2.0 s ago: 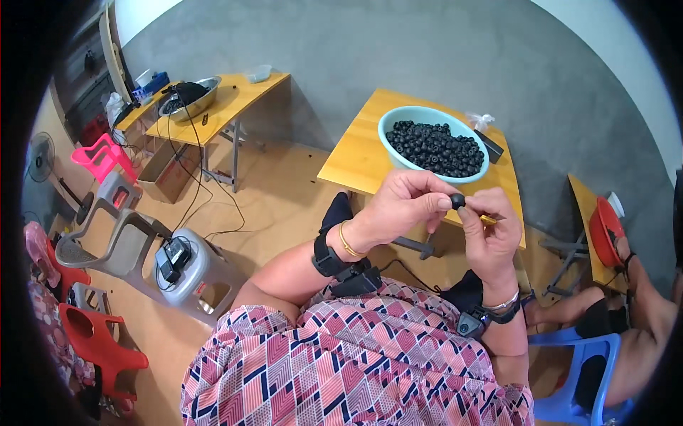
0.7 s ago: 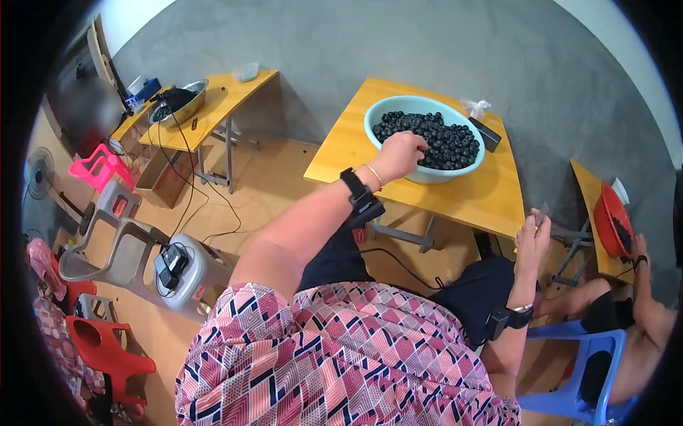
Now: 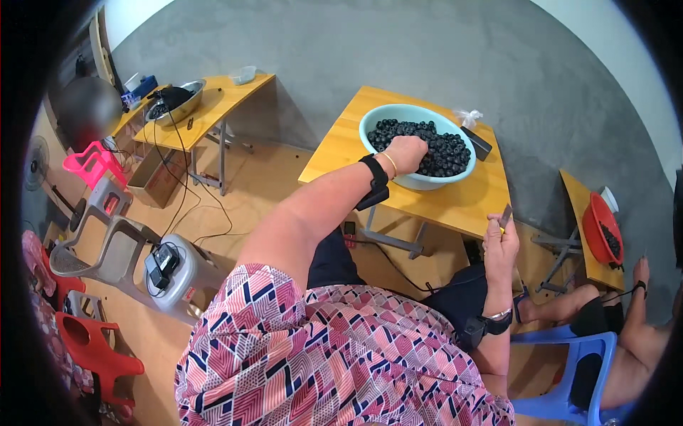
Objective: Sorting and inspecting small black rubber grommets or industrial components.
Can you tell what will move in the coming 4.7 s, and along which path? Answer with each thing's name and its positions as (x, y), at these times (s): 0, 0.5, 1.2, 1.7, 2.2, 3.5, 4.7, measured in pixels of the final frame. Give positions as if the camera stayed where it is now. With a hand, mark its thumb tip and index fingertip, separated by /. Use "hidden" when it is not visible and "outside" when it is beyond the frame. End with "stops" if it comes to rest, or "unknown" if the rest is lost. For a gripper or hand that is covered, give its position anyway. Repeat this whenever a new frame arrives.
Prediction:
small blade tool with yellow handle: (504, 222) (479, 217) (475, 235) (462, 240) (465, 243) (452, 211) (445, 207)
black rubber grommet: hidden (440, 211) (442, 222) (440, 231) (444, 221) (438, 212) (436, 211)
left hand: (413, 161)/(414, 158) (435, 216)/(438, 207) (437, 227)/(448, 220) (432, 236)/(439, 231) (436, 224)/(446, 219) (426, 207)/(444, 208) (424, 207)/(443, 206)
right hand: (494, 222)/(490, 221) (457, 220)/(460, 215) (450, 233)/(462, 225) (441, 240)/(439, 222) (447, 235)/(451, 224) (450, 222)/(444, 225) (444, 220)/(440, 227)

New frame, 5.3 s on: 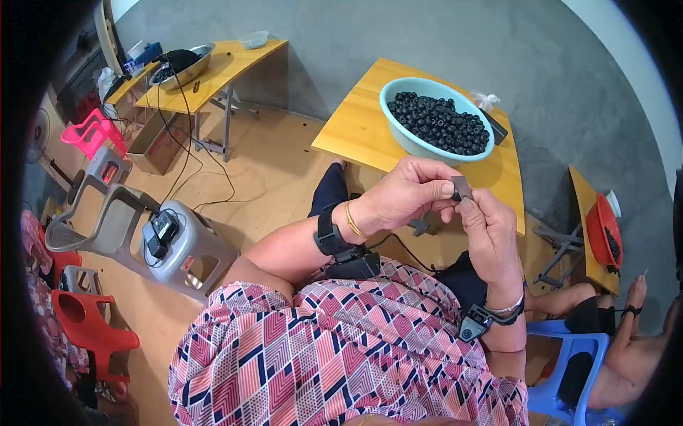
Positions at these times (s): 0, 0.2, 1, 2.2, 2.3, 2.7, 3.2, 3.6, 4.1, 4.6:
small blade tool with yellow handle: (463, 190) (463, 189) (482, 194) (485, 200) (482, 202) (488, 208) (488, 205) (487, 213) (483, 217) (501, 207)
black rubber grommet: (456, 194) (455, 194) (463, 191) (463, 193) (463, 197) (463, 194) (465, 198) (466, 190) stops
right hand: (464, 203)/(459, 211) (464, 203)/(458, 210) (464, 201)/(471, 187) (464, 203)/(467, 184) (460, 207)/(462, 188) (463, 205)/(468, 187) (462, 207)/(467, 187) (464, 202)/(472, 186) (471, 205)/(472, 193) (474, 202)/(484, 188)

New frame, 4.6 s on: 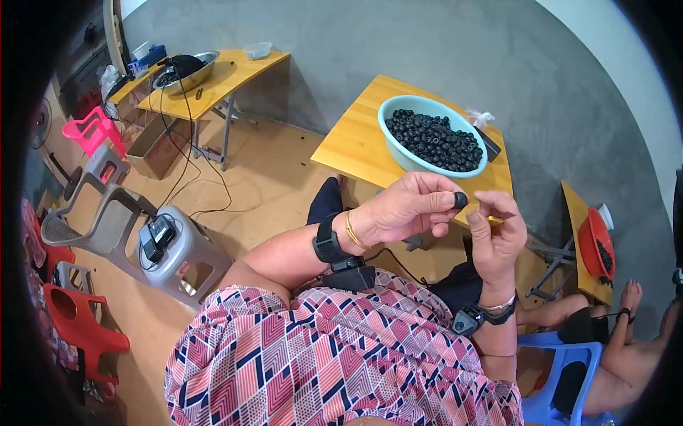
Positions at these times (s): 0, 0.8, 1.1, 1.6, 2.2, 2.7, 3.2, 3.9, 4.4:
small blade tool with yellow handle: (491, 218) (469, 222) (472, 222) (477, 221) (476, 231) (560, 270) (557, 256) (529, 235) (514, 225)
left hand: (447, 196)/(460, 200) (445, 192)/(454, 197) (442, 190)/(454, 195) (443, 202)/(455, 205) (450, 205)/(461, 210) (470, 375)/(486, 363) (436, 161)/(440, 157) (423, 146)/(427, 140) (431, 127)/(434, 126)
right hand: (466, 214)/(475, 201) (460, 215)/(462, 201) (455, 224)/(454, 209) (451, 219)/(458, 196) (456, 221)/(463, 202) (548, 259)/(554, 260) (546, 253)/(548, 251) (517, 229)/(516, 227) (500, 221)/(499, 220)

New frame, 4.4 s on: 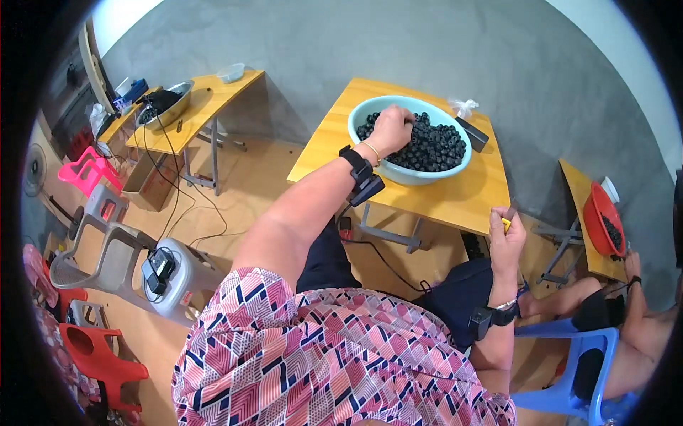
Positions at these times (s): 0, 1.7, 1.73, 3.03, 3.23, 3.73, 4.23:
small blade tool with yellow handle: (508, 219) (468, 230) (467, 230) (457, 192) (446, 195) (443, 193) (439, 198)
left hand: (409, 127)/(413, 125) (429, 199)/(446, 201) (429, 199)/(447, 200) (424, 190)/(441, 195) (418, 188)/(436, 197) (422, 191)/(434, 203) (421, 197)/(443, 200)
right hand: (493, 217)/(492, 216) (446, 220)/(444, 203) (446, 219)/(446, 201) (458, 208)/(454, 212) (453, 208)/(447, 216) (449, 205)/(447, 212) (446, 209)/(441, 218)

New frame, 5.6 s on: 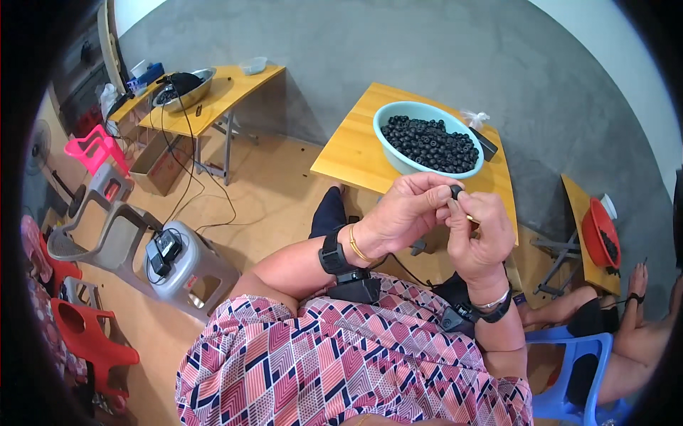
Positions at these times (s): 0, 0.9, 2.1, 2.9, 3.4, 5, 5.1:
small blade tool with yellow handle: (472, 219) (487, 217) hidden hidden hidden (502, 208) (501, 202)
left hand: (442, 190)/(460, 187) (436, 192)/(454, 201) (514, 123)/(545, 132) (477, 276)/(523, 287) (430, 137)/(465, 146) (410, 173)/(404, 171) (411, 165)/(407, 161)
right hand: (454, 209)/(459, 200) (456, 215)/(466, 200) (551, 252)/(557, 250) (522, 216)/(522, 217) (512, 202)/(509, 204) (491, 211)/(487, 207) (490, 206)/(486, 200)

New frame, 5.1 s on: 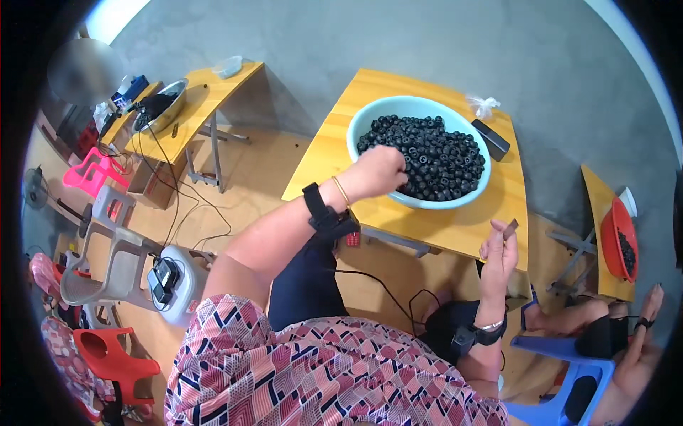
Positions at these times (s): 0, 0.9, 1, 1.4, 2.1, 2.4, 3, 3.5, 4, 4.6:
small blade tool with yellow handle: (508, 231) (456, 281) (454, 287) (451, 292) (448, 292) (456, 286) (465, 280) (442, 297) (451, 279) (442, 285)
black rubber grommet: hidden (428, 259) (430, 264) (426, 271) (431, 256) (421, 254) (414, 270) (415, 283) (423, 272) (421, 254)
left hand: (401, 182)/(397, 177) (415, 260)/(438, 228) (418, 266)/(440, 234) (412, 269)/(430, 265) (417, 260)/(433, 250) (405, 252)/(430, 245) (398, 266)/(422, 262) (403, 279)/(418, 274) (407, 270)/(426, 263) (410, 257)/(425, 252)
right hand: (495, 236)/(490, 227) (429, 271)/(436, 252) (427, 277)/(433, 260) (422, 280)/(426, 270) (431, 273)/(432, 275) (436, 273)/(443, 266) (429, 285)/(441, 265) (417, 293)/(418, 276) (428, 278)/(427, 263) (431, 272)/(426, 268)

